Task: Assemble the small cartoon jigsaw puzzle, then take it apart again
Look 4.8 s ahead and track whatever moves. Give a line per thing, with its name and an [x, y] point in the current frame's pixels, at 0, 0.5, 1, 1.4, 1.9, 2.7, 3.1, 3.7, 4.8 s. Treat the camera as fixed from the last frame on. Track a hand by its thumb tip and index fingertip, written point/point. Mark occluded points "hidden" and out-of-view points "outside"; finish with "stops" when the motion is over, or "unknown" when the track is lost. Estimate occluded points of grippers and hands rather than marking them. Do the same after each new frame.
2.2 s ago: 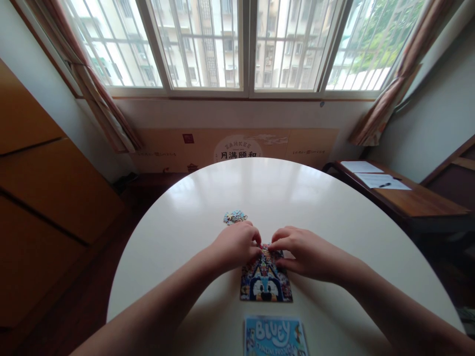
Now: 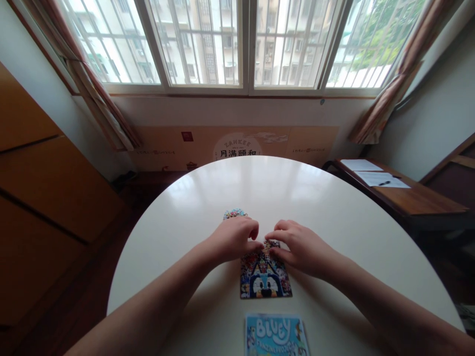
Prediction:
small jigsaw piece: hidden [268, 245] [270, 244] [269, 245] [265, 241] [265, 238] [237, 207] hidden hidden
small jigsaw piece: hidden hidden [277, 244] [274, 243] [271, 242] [273, 244] [274, 241] [275, 240] [264, 229]
small jigsaw piece: hidden hidden [283, 243] hidden hidden hidden [275, 236] [275, 235] [270, 226]
left hand: [259, 247]/[253, 242] [260, 249]/[254, 246] [260, 249]/[254, 247] [267, 246]/[266, 245] [265, 241]/[264, 243] [264, 237]/[262, 241] [234, 206]/[233, 210] [227, 211]/[225, 215] [261, 228]/[259, 234]
right hand: [273, 250]/[266, 244] [275, 251]/[269, 244] [275, 250]/[271, 244] [277, 248]/[267, 240] [278, 243]/[271, 234] [278, 240]/[267, 230] [280, 235]/[268, 227] [281, 236]/[269, 227] [276, 227]/[272, 216]

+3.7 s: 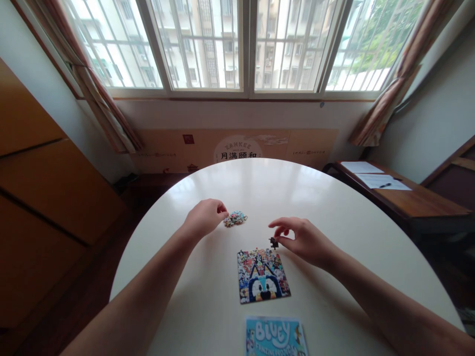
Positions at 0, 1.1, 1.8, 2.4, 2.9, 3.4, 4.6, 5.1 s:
small jigsaw piece: [274, 243] [263, 232] [218, 218] stops
small jigsaw piece: [275, 238] [270, 229] [271, 232] [270, 234] hidden hidden hidden hidden
left hand: [227, 214]/[225, 218] [260, 231]/[259, 237] [215, 214]/[213, 217] [215, 218]/[216, 220] [252, 239]/[265, 235] [234, 233]/[243, 231] [253, 251]/[252, 248] [251, 254]/[253, 250]
right hand: [280, 239]/[269, 230] [276, 230]/[271, 218] [278, 232]/[271, 225] [282, 231]/[273, 230] [282, 233]/[264, 224] [280, 234]/[270, 233] [283, 266]/[270, 264] [281, 267]/[271, 265]

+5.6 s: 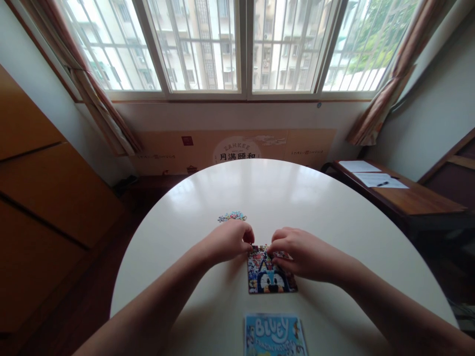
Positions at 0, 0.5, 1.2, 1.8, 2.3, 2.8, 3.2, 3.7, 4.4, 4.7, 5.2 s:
small jigsaw piece: [254, 247] [251, 244] [224, 215] hidden hidden hidden hidden hidden hidden hidden hidden
small jigsaw piece: hidden hidden hidden [254, 247] [254, 244] [256, 236] [221, 214] hidden hidden hidden hidden
left hand: [248, 249]/[252, 248] [249, 245]/[252, 245] [225, 215]/[224, 213] [236, 217]/[237, 218] [251, 248]/[253, 247] [250, 238]/[252, 239] [218, 213]/[217, 213] [218, 216]/[217, 216] [261, 247]/[262, 244] stops
right hand: [277, 261]/[269, 260] [274, 261]/[265, 260] [275, 261]/[261, 256] [273, 263]/[259, 253] [271, 260]/[263, 250] [272, 260]/[264, 251] [270, 260]/[262, 251] [270, 260]/[264, 254] [278, 250]/[272, 249] [279, 254]/[273, 255] [280, 255]/[272, 256]

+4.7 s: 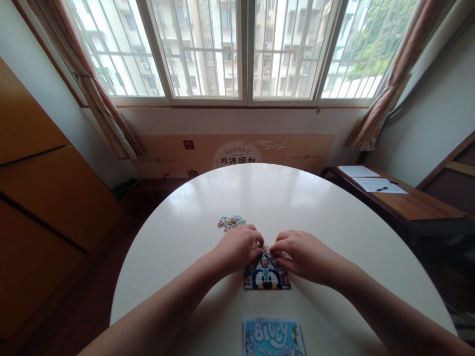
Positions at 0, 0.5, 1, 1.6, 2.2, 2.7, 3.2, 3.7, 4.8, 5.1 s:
small jigsaw piece: [265, 248] [265, 249] [264, 248] [221, 221] hidden hidden hidden hidden hidden hidden
small jigsaw piece: hidden hidden hidden hidden [265, 246] [267, 246] [267, 245] [267, 244] [221, 221] hidden
left hand: [261, 251]/[264, 249] [259, 251]/[262, 248] [260, 249]/[264, 248] [219, 221]/[217, 218] [237, 218]/[239, 219] [261, 249]/[263, 248] [264, 249]/[268, 244] [263, 246]/[270, 246] [219, 220]/[218, 219] [240, 223]/[238, 225]
right hand: [279, 259]/[273, 260] [280, 259]/[272, 261] [280, 259]/[276, 263] [280, 260]/[272, 261] [275, 265]/[263, 255] [281, 273]/[271, 263] [281, 273]/[271, 262] [281, 273]/[271, 262] [280, 273]/[269, 263] [284, 265]/[277, 261]

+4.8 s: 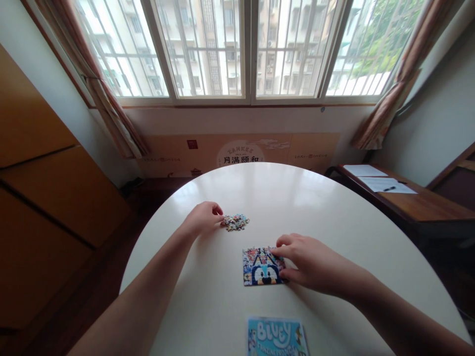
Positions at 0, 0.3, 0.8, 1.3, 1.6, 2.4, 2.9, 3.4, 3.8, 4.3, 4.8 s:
cartoon jigsaw puzzle: [265, 266] [270, 259] stops
small jigsaw piece: hidden hidden [254, 243] [255, 244] [234, 213] hidden hidden hidden hidden hidden hidden
small jigsaw piece: hidden hidden hidden hidden hidden [253, 250] [254, 249] [254, 247] [253, 246] [229, 217] [226, 219]
left hand: [222, 218]/[221, 218] [243, 221]/[241, 224] [254, 245]/[254, 243] [254, 245]/[255, 246] [235, 217]/[237, 217] [239, 222]/[237, 226] [252, 248]/[254, 249] [253, 251]/[255, 248] [251, 249]/[255, 247] [231, 218]/[228, 216] [226, 217]/[225, 216]
right hand: [284, 273]/[272, 262] [287, 264]/[280, 260] [272, 260]/[262, 250] [271, 264]/[261, 251] [270, 264]/[259, 248] [272, 265]/[263, 249] [273, 265]/[264, 253] [273, 265]/[263, 254] [273, 266]/[263, 253] [273, 265]/[261, 251] [271, 265]/[257, 248]

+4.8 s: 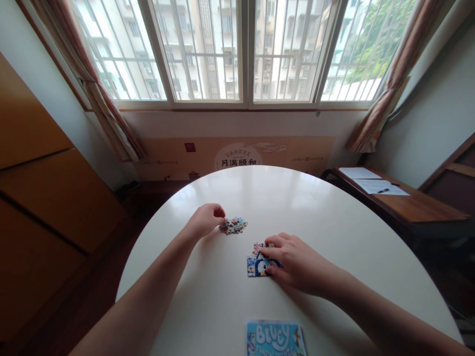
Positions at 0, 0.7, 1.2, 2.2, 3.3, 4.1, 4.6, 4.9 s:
small jigsaw piece: hidden hidden [260, 247] [260, 244] [225, 219] hidden hidden hidden
small jigsaw piece: hidden hidden hidden hidden hidden [262, 245] [262, 246] [247, 219]
left hand: [225, 221]/[224, 220] [256, 246]/[257, 241] [256, 247]/[259, 246] [257, 245]/[258, 244] [224, 218]/[222, 216] [257, 244]/[256, 240] [257, 248]/[259, 247] [244, 223]/[244, 222]
right hand: [270, 268]/[256, 252] [269, 268]/[261, 251] [269, 268]/[262, 256] [270, 269]/[262, 256] [269, 269]/[263, 258] [276, 255]/[268, 240] [277, 265]/[268, 254] [278, 265]/[269, 256]

